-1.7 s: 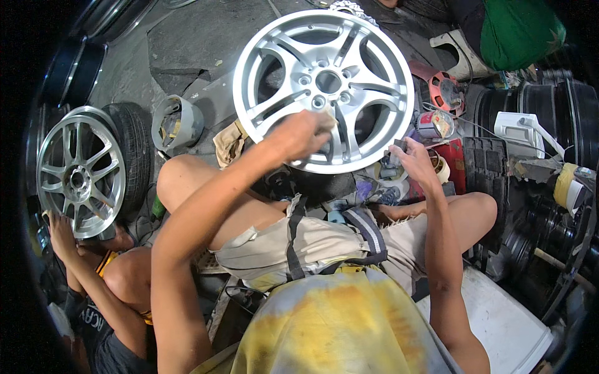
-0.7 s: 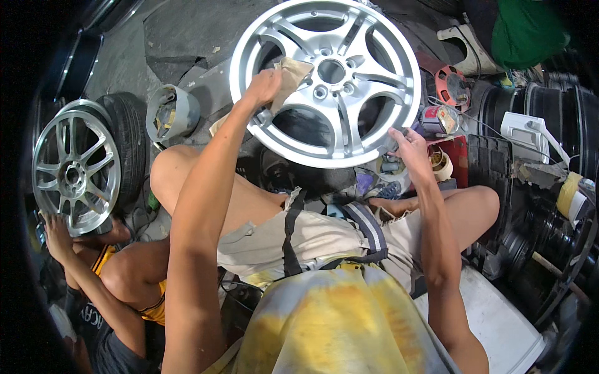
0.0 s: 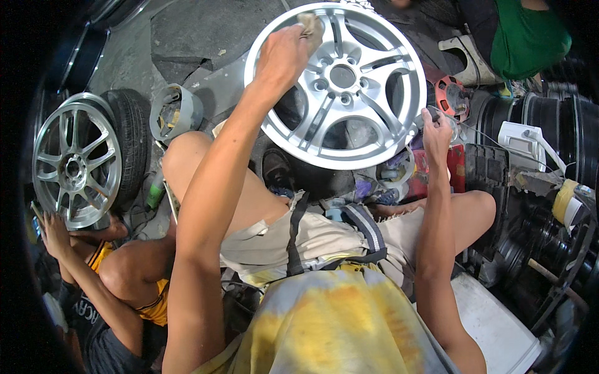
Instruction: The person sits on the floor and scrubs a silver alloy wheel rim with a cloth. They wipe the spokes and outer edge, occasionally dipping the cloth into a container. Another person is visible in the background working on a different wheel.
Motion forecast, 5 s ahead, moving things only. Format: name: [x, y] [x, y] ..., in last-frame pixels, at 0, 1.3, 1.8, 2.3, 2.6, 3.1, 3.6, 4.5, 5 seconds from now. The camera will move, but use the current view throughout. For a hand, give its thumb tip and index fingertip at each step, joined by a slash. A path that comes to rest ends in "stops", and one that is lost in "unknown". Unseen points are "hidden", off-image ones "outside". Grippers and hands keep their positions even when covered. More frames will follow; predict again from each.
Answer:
tan wiping cloth: [310, 28] [328, 68] stops
small dark sandpaper piece: [426, 119] [393, 128] [395, 139] [389, 136] [389, 142] [393, 136] [372, 134] [319, 160] [326, 161]
left hand: [309, 46]/[306, 45] [383, 132]/[377, 134] [393, 125]/[393, 129] [391, 125]/[388, 125] [393, 128]/[388, 130] [397, 124]/[391, 124] [367, 120]/[365, 110] [253, 29]/[249, 27] [253, 29]/[249, 27]
right hand: [425, 110]/[427, 115] [394, 133]/[392, 138] [404, 135]/[394, 124] [388, 137]/[390, 132] [393, 135]/[389, 136] [395, 132]/[397, 123] [371, 140]/[368, 133] [328, 155]/[321, 151] [331, 156]/[321, 152]

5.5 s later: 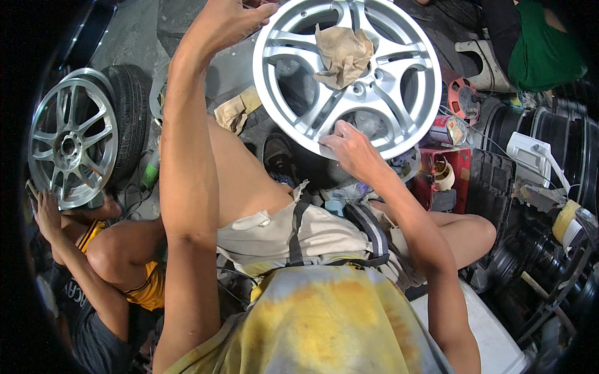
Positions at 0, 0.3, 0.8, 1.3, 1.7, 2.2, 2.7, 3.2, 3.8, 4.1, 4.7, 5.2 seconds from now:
small dark sandpaper piece: [327, 151] [324, 149] [326, 150] [336, 152] [332, 150] [332, 150] [333, 151] [367, 133] [354, 144] [332, 146] [335, 141] [338, 142]
left hand: [280, 6]/[276, 4] [286, 7]/[282, 6] [274, 11]/[274, 3] [287, 12]/[285, 4] [291, 12]/[292, 4] [292, 13]/[292, 5] [297, 13]/[298, 8] [310, 115]/[314, 115] [298, 133]/[306, 131] [316, 135]/[320, 130] [316, 138]/[314, 136] [318, 140]/[320, 137]
right hand: [337, 145]/[326, 140] [334, 144]/[322, 139] [333, 145]/[323, 140] [334, 147]/[326, 142] [332, 147]/[325, 141] [331, 146]/[324, 141] [332, 145]/[324, 141] [369, 136]/[365, 134] [347, 143]/[345, 135] [332, 147]/[333, 143] [344, 146]/[342, 142] [346, 148]/[343, 143]

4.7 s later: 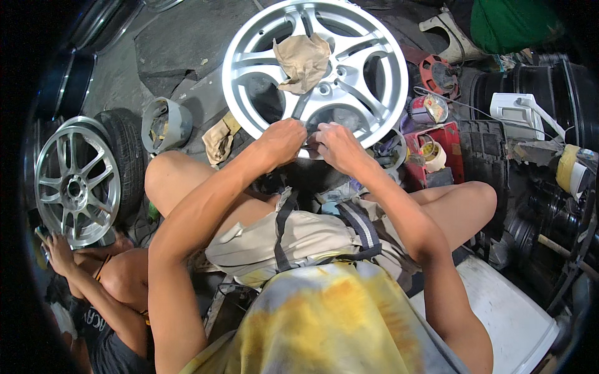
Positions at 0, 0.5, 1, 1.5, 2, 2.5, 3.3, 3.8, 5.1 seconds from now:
small dark sandpaper piece: [313, 143] [317, 143] [306, 143] [318, 142] [305, 142] [314, 141] [310, 142] [312, 142] [415, 124]
left hand: [295, 143]/[293, 142] [297, 145]/[300, 142] [289, 144]/[289, 141] [291, 146]/[293, 144] [285, 144]/[288, 141] [291, 145]/[294, 141] [287, 145]/[293, 140] [287, 147]/[289, 143] [272, 148]/[295, 150]
right hand: [323, 146]/[320, 142] [325, 147]/[321, 143] [317, 144]/[312, 140] [324, 146]/[319, 142] [318, 146]/[315, 141] [318, 146]/[314, 139] [319, 146]/[317, 141] [316, 149]/[315, 143] [414, 122]/[415, 120]

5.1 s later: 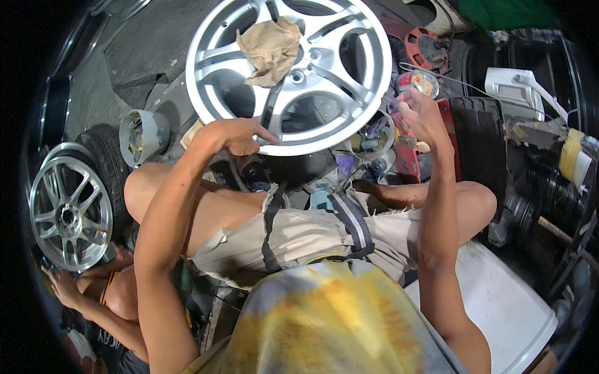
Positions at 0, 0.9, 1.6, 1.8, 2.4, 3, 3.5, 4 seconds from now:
tan wiping cloth: [270, 50] [270, 50] [270, 50] [270, 50] [293, 70] [347, 117] [290, 83] [217, 77]
small dark sandpaper piece: [402, 105] hidden hidden hidden [388, 121] [376, 114] [362, 105] hidden
left hand: [250, 145]/[274, 144] [256, 141]/[265, 138] [185, 71]/[195, 62] [218, 56]/[217, 42] [298, 69]/[287, 64] [347, 115]/[338, 104] [297, 85]/[285, 89] [219, 70]/[215, 79]
right hand: [401, 104]/[402, 101] [370, 141]/[372, 140] [371, 133]/[373, 122] [376, 131]/[375, 125] [388, 129]/[391, 126] [359, 106]/[348, 99] [356, 107]/[354, 103] [284, 139]/[279, 139]

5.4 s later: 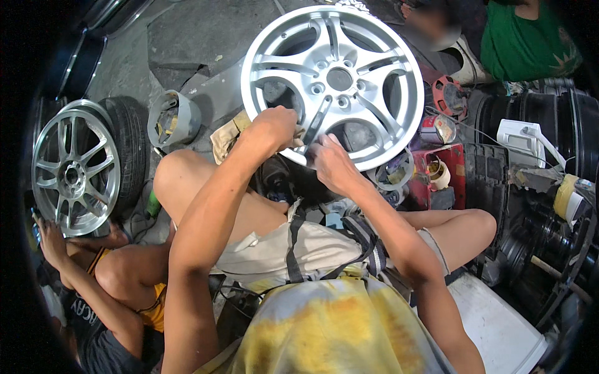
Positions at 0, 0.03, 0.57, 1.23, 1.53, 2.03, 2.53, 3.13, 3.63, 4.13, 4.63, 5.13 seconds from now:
tan wiping cloth: [296, 137] [300, 136] [291, 130] [300, 140] [297, 142] [312, 152] [327, 160] hidden hidden [368, 103] [382, 109] [396, 116]
small dark sandpaper piece: [313, 151] [314, 149] [319, 155] [317, 155] [320, 155] [312, 152] [390, 150] [412, 156] [425, 160] [421, 164] [419, 162] [433, 149]
left hand: [285, 141]/[285, 133] [283, 139]/[286, 132] [277, 137]/[276, 130] [293, 139]/[297, 132] [286, 140]/[291, 136] [291, 149]/[295, 148] [345, 175]/[348, 168] [297, 149]/[297, 147] [395, 117]/[396, 113] [392, 124]/[392, 116] [399, 112]/[402, 108] [404, 133]/[409, 123]
right hand: [325, 161]/[319, 156] [324, 159]/[318, 156] [331, 162]/[326, 160] [324, 159]/[316, 155] [328, 160]/[320, 156] [321, 161]/[315, 155] [392, 148]/[391, 138] [409, 155]/[412, 148] [419, 156]/[421, 152] [416, 158]/[419, 154] [415, 158]/[419, 153] [434, 147]/[432, 142]

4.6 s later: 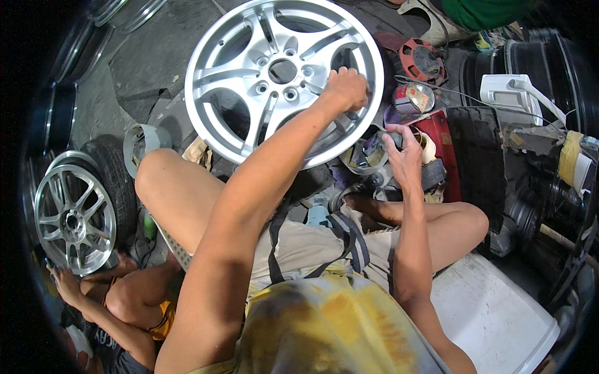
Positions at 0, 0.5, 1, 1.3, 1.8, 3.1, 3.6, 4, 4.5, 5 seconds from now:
tan wiping cloth: [342, 91] [358, 95] hidden hidden hidden hidden hidden hidden hidden hidden
small dark sandpaper piece: [393, 140] [406, 123] [384, 65] [381, 78] [383, 57] hidden hidden hidden hidden [364, 111]
left hand: [362, 90]/[366, 84] [371, 112]/[375, 99] [317, 154]/[324, 154] [307, 138]/[315, 133] [308, 181]/[310, 178] [236, 134]/[230, 144] [200, 93]/[186, 94] [214, 118]/[204, 128] [197, 88]/[189, 98] [198, 70]/[185, 88]
right hand: [388, 136]/[391, 130] [405, 121]/[404, 116] [381, 78]/[383, 68] [379, 86]/[382, 75] [383, 69]/[385, 59] [349, 85]/[351, 90] [314, 110]/[314, 117] [347, 69]/[348, 66] [339, 88]/[344, 94] [370, 106]/[365, 107]

